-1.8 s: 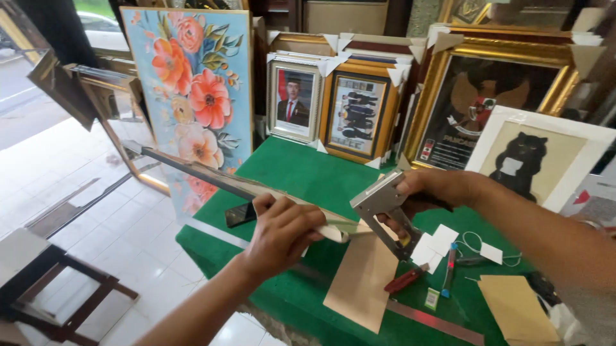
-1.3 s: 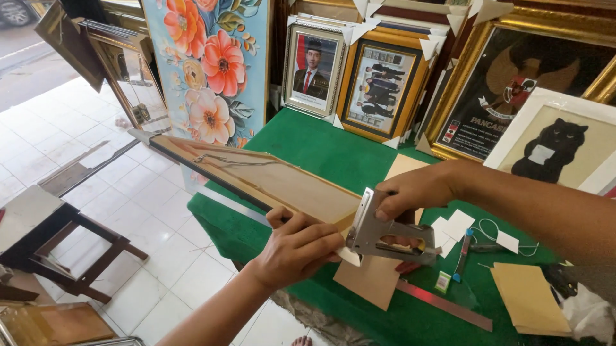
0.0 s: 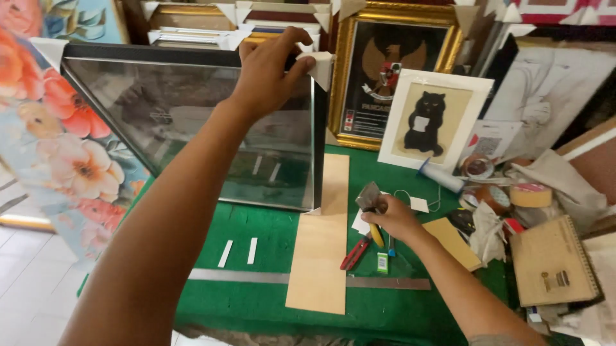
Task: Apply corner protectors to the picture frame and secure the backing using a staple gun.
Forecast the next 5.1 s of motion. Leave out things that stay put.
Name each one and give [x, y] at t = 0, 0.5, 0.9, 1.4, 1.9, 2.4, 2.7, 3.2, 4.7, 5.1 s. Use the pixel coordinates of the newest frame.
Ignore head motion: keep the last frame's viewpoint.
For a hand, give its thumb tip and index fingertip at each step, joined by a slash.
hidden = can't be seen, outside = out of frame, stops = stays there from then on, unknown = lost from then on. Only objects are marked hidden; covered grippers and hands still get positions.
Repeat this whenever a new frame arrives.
black-framed family photo: [193, 130] [223, 100] [236, 87] [254, 98] stops
metal staple gun: [372, 207] [358, 171] [353, 146] [322, 151] [345, 221] [382, 268] [416, 297] outside [478, 293] [485, 292]
white paper corner protector: [320, 67] [324, 8] [339, 7] [321, 11] [321, 11] [321, 11] hidden hidden hidden hidden
left hand: [308, 59]/[305, 46] [309, 30]/outside [322, 24]/outside [322, 153]/[331, 157] [341, 237]/[349, 230] [382, 280]/[386, 273] [412, 313]/[417, 303] outside [492, 313]/[483, 310] [501, 314]/[491, 304]
right hand: [363, 216]/[366, 209] [346, 173]/[356, 169] [339, 147]/[355, 142] [320, 173]/[328, 148] [376, 203]/[377, 214] [442, 236]/[444, 236] [457, 291]/[458, 290] outside [520, 324]/[524, 314] [506, 324]/[507, 311]

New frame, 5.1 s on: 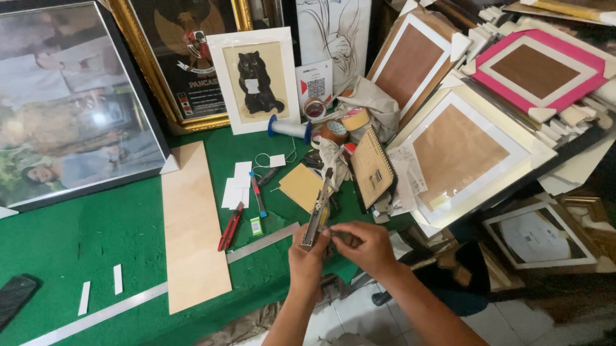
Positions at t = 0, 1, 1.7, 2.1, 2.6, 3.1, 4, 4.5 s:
metal staple gun: [316, 219] [313, 218] [313, 216] [312, 214] [323, 209] [336, 216] [325, 220] [307, 244]
strip of staples: [332, 230] [331, 227] [332, 222] [337, 225] hidden hidden [336, 206] hidden
left hand: [328, 231]/[325, 227] [325, 226]/[325, 229] [327, 223]/[324, 221] [327, 224]/[322, 226] [343, 223]/[338, 227] [351, 227]/[348, 231] [332, 237]/[330, 235] [320, 251]/[317, 245]
right hand: [335, 237]/[333, 227] [333, 229]/[333, 224] [338, 225]/[335, 225] [341, 219]/[335, 223] [344, 220]/[335, 226] [392, 206]/[387, 212] [342, 213]/[339, 204] [310, 245]/[305, 238]

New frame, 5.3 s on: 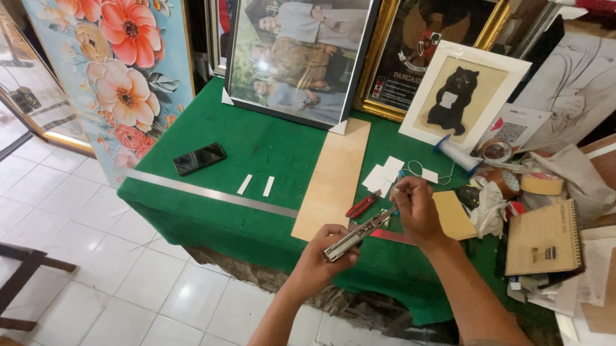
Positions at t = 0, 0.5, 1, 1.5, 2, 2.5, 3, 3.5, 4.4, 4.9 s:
black-framed family photo: [296, 60] [296, 60] [296, 60] [296, 60] [296, 60] [296, 60] [293, 49] [295, 42] [253, 51] [260, 52]
metal staple gun: [354, 237] [292, 208] [303, 158] [313, 119] [298, 101] [353, 116] hidden hidden hidden hidden
white paper corner protector: hidden hidden outside outside outside outside outside outside [350, 1] [350, 6]
left hand: [357, 257]/[357, 255] [307, 228]/[309, 226] [313, 183]/[313, 182] [314, 148]/[318, 150] [295, 102]/[300, 110] [324, 101]/[321, 92] outside outside outside outside
right hand: [398, 191]/[397, 189] [320, 210]/[316, 203] [323, 170]/[315, 159] [362, 93]/[341, 96] [341, 104]/[320, 119] [347, 132]/[351, 140] [360, 40]/[360, 52] [370, 26]/[369, 43] outside/[350, 7] [344, 11]/[349, 19]

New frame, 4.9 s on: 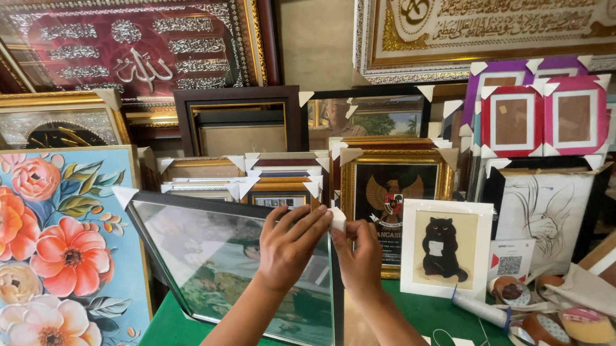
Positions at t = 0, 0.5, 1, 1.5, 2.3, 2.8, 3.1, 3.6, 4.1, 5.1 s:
black-framed family photo: [241, 274] [241, 260] [230, 254] [237, 263] [197, 337] outside outside [201, 344] [206, 343] [258, 264]
metal staple gun: hidden outside outside [377, 314] [363, 341] outside outside outside [359, 312] hidden
white paper corner protector: [337, 219] [337, 220] [336, 212] [335, 223] outside outside outside outside outside [348, 208]
left hand: [324, 221]/[330, 215] [330, 214]/[331, 205] [330, 207]/[330, 203] [333, 220]/[331, 212] outside outside outside outside outside [293, 212]/[289, 194]
right hand: [335, 231]/[341, 234] [387, 250]/[371, 253] outside [382, 306]/[389, 313] [359, 342]/outside outside [355, 344]/[347, 343] [357, 339]/[350, 339] [356, 308]/[360, 320] unknown

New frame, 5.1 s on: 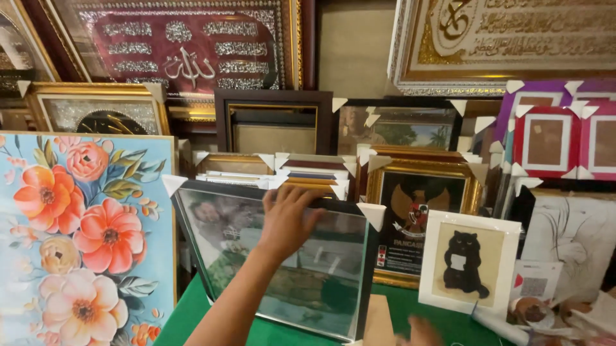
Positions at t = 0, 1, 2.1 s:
black-framed family photo: [277, 261] [304, 252] [223, 175]
white paper corner protector: [372, 214] hidden [278, 282]
left hand: [320, 213]/[318, 196] [186, 307]/[188, 316] [66, 128]/[77, 133]

